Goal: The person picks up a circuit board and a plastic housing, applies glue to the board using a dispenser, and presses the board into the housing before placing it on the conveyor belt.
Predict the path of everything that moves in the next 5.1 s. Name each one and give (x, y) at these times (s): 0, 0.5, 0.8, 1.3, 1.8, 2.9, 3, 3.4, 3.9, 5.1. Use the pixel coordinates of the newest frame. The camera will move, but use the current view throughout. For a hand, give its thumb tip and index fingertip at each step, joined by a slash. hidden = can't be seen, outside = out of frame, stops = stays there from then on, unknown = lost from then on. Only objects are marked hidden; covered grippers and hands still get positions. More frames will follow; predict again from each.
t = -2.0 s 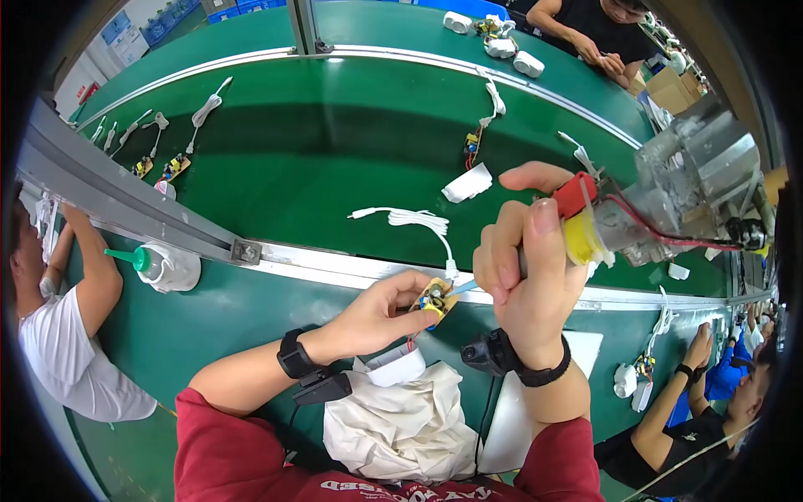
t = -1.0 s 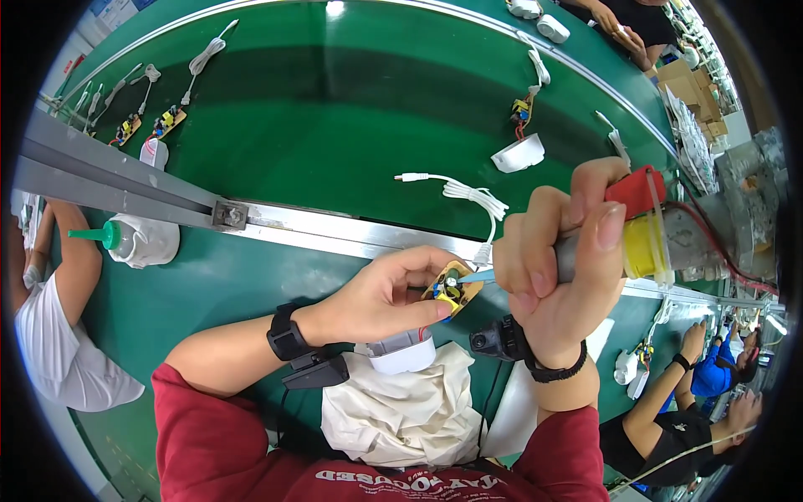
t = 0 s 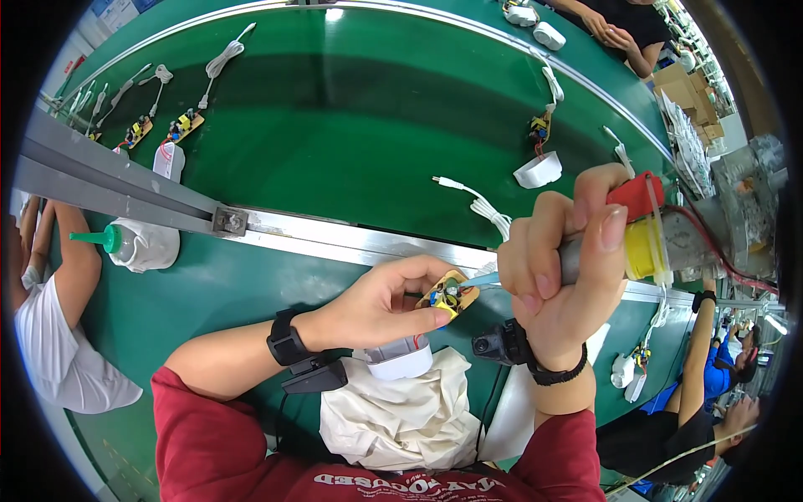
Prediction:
glue dispenser with red switch and blue nozzle: (682, 244) (692, 244) (712, 255) (709, 271) (716, 287) (678, 311) (677, 313) (676, 307) (670, 295) (667, 277)
circuit board with white housing and cable: (449, 296) (452, 299) (457, 303) (522, 149) (549, 153) stops
circuit board with white housing and cable: (184, 125) (184, 125) (184, 125) (184, 125) (184, 125) (184, 125) (184, 125) (184, 125) (184, 125) (336, 144)
left hand: (445, 321)/(464, 282) (447, 320)/(468, 283) (439, 318)/(467, 278) (470, 156)/(467, 99) (357, 195)/(363, 170) (341, 237)/(348, 232) (342, 237)/(349, 231) (346, 238)/(358, 231) (353, 236)/(360, 230) (332, 119)/(329, 127)

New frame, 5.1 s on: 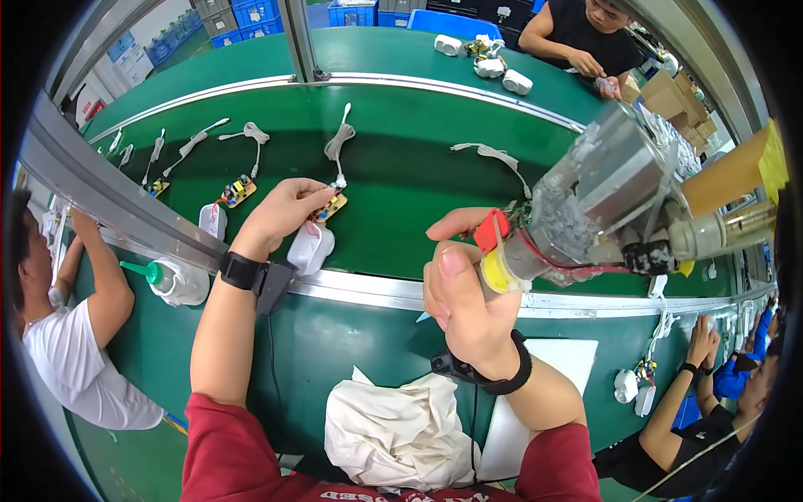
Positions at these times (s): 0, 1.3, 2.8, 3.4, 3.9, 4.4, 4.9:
glue dispenser with red switch and blue nozzle: (524, 257) (491, 219) (539, 221) (542, 234) (544, 239) (530, 233) (497, 220)
circuit board with white housing and cable: (329, 207) (402, 287) (413, 297) (445, 210) stops
circuit board with white housing and cable: (238, 191) (238, 191) (238, 191) (238, 191) (320, 194) (386, 298) (399, 296)
left hand: (329, 188)/(329, 193) (406, 311)/(415, 286) (418, 311)/(431, 283) (411, 212)/(411, 183) (327, 191)/(326, 192) (391, 288)/(405, 286) (401, 315)/(417, 287)
right hand: (447, 251)/(441, 233) (429, 213)/(439, 210) (476, 201)/(463, 172) (467, 218)/(449, 189) (462, 224)/(444, 201) (459, 217)/(444, 197) (436, 213)/(435, 207)

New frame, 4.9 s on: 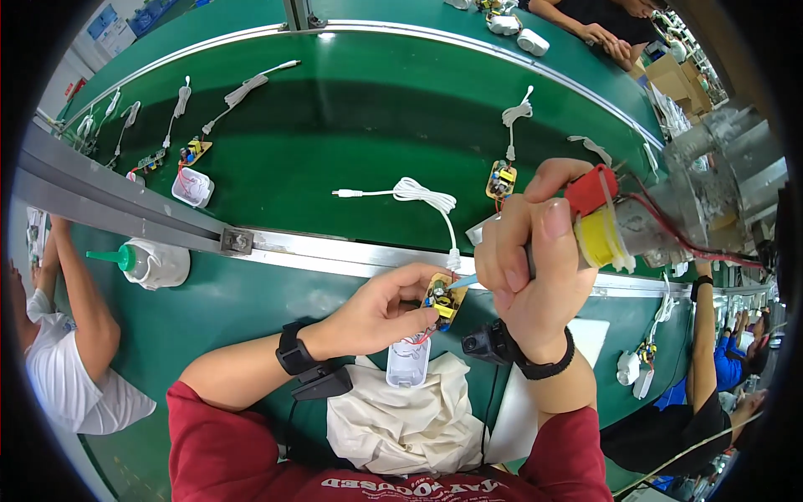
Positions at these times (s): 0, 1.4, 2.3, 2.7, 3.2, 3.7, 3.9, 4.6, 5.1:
glue dispenser with red switch and blue nozzle: (634, 226) (616, 227) (662, 258) (681, 288) (692, 300) (695, 293) (695, 295) (699, 257) (657, 239)
circuit board with white housing and cable: (443, 300) (440, 297) (455, 308) (513, 189) (457, 157) (513, 167) stops
circuit board with white housing and cable: (193, 152) (193, 152) (193, 152) (193, 152) (193, 152) (193, 152) (279, 153) (468, 336) (447, 316)
left hand: (435, 316)/(455, 278) (435, 317)/(457, 277) (443, 317)/(468, 276) (503, 208)/(517, 139) (455, 173)/(435, 123) (278, 131)/(269, 112) (283, 144)/(274, 136) (443, 310)/(449, 288) (440, 324)/(447, 286)
right hand: (549, 203)/(528, 187) (537, 195)/(527, 201) (610, 229)/(554, 177) (620, 269)/(552, 203) (630, 278)/(572, 217) (634, 275)/(582, 216) (632, 280)/(583, 222) (633, 226)/(597, 179) (573, 204)/(541, 176)

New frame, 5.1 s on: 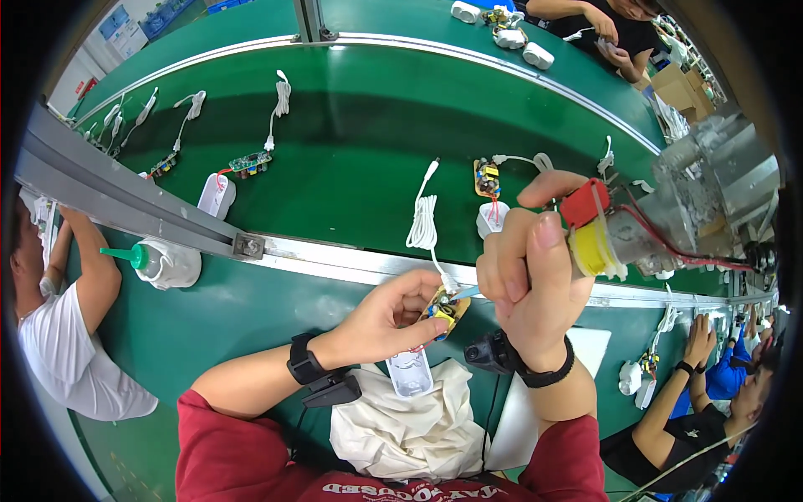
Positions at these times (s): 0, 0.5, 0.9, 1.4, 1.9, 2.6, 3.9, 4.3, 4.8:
glue dispenser with red switch and blue nozzle: (627, 238) (606, 234) (610, 233) (615, 232) (630, 230) (685, 268) (692, 280) (688, 254) (662, 248)
circuit board with white housing and cable: (445, 311) (443, 304) (445, 304) (448, 306) (456, 306) (492, 265) (550, 207) stops
circuit board with white housing and cable: (250, 163) (250, 163) (250, 163) (250, 163) (250, 163) (250, 163) (399, 205) (481, 338) (466, 332)
left hand: (441, 324)/(448, 289) (439, 324)/(450, 284) (440, 324)/(451, 284) (445, 326)/(453, 288) (449, 325)/(460, 286) (481, 279)/(491, 231) (367, 194)/(379, 206) (451, 319)/(456, 300) (451, 338)/(461, 304)
right hand: (548, 210)/(525, 187) (523, 208)/(519, 210) unknown

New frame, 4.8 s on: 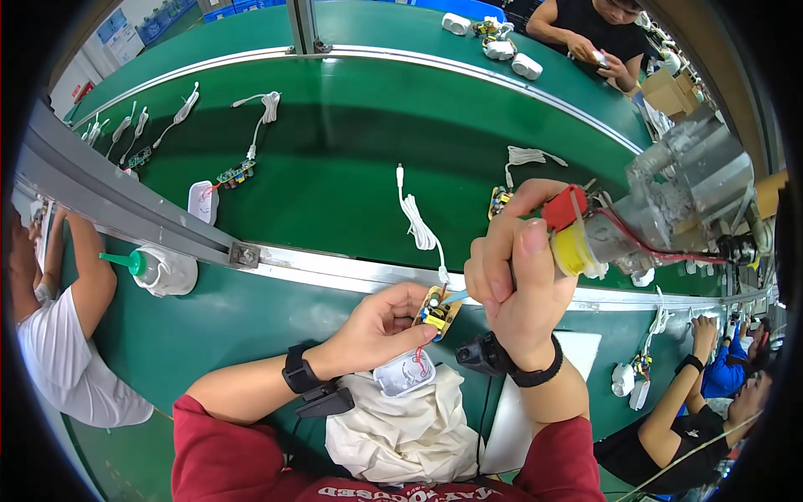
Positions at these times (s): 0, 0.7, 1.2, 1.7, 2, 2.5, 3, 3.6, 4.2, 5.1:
glue dispenser with red switch and blue nozzle: (604, 236) (595, 239) (582, 224) (571, 222) (575, 220) (597, 224) (623, 249) (640, 247) (643, 251) (592, 226)
circuit board with white housing and cable: (437, 312) (441, 313) (435, 304) (431, 301) (432, 301) (435, 302) (478, 230) (507, 201) stops
circuit board with white housing and cable: (235, 173) (235, 173) (235, 173) (235, 173) (235, 173) (235, 173) (235, 173) (394, 166) (417, 159) (448, 298)
left hand: (433, 331)/(442, 301) (434, 332)/(446, 299) (428, 321)/(440, 291) (424, 318)/(436, 288) (425, 318)/(437, 288) (430, 319)/(442, 289) (485, 249)/(498, 222) (384, 201)/(392, 160) (360, 146)/(376, 151) (434, 324)/(439, 284)
right hand: (536, 217)/(510, 199) (525, 222)/(516, 222) (516, 205)/(500, 203) (507, 202)/(500, 210) (509, 199)/(500, 205) (540, 197)/(508, 164) (565, 231)/(524, 204) (589, 229)/(553, 207) (586, 231)/(552, 212) (531, 208)/(511, 195)

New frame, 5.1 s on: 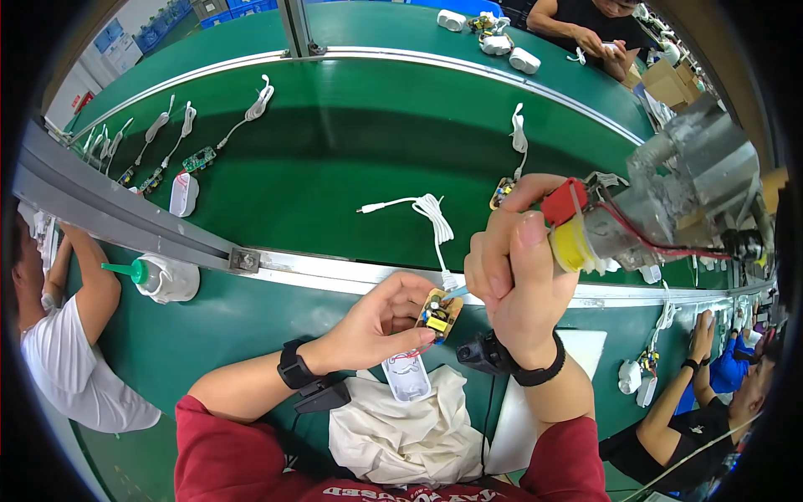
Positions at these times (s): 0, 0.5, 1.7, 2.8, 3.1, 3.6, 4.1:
glue dispenser with red switch and blue nozzle: (602, 232) hidden (593, 232) (648, 254) (660, 258) (673, 263) (672, 267)
circuit board with white housing and cable: (438, 315) (430, 309) hidden (478, 241) (477, 183) (500, 195) (500, 195)
circuit board with white housing and cable: (198, 159) (198, 159) (198, 159) (198, 159) (198, 159) (279, 153) (377, 225)

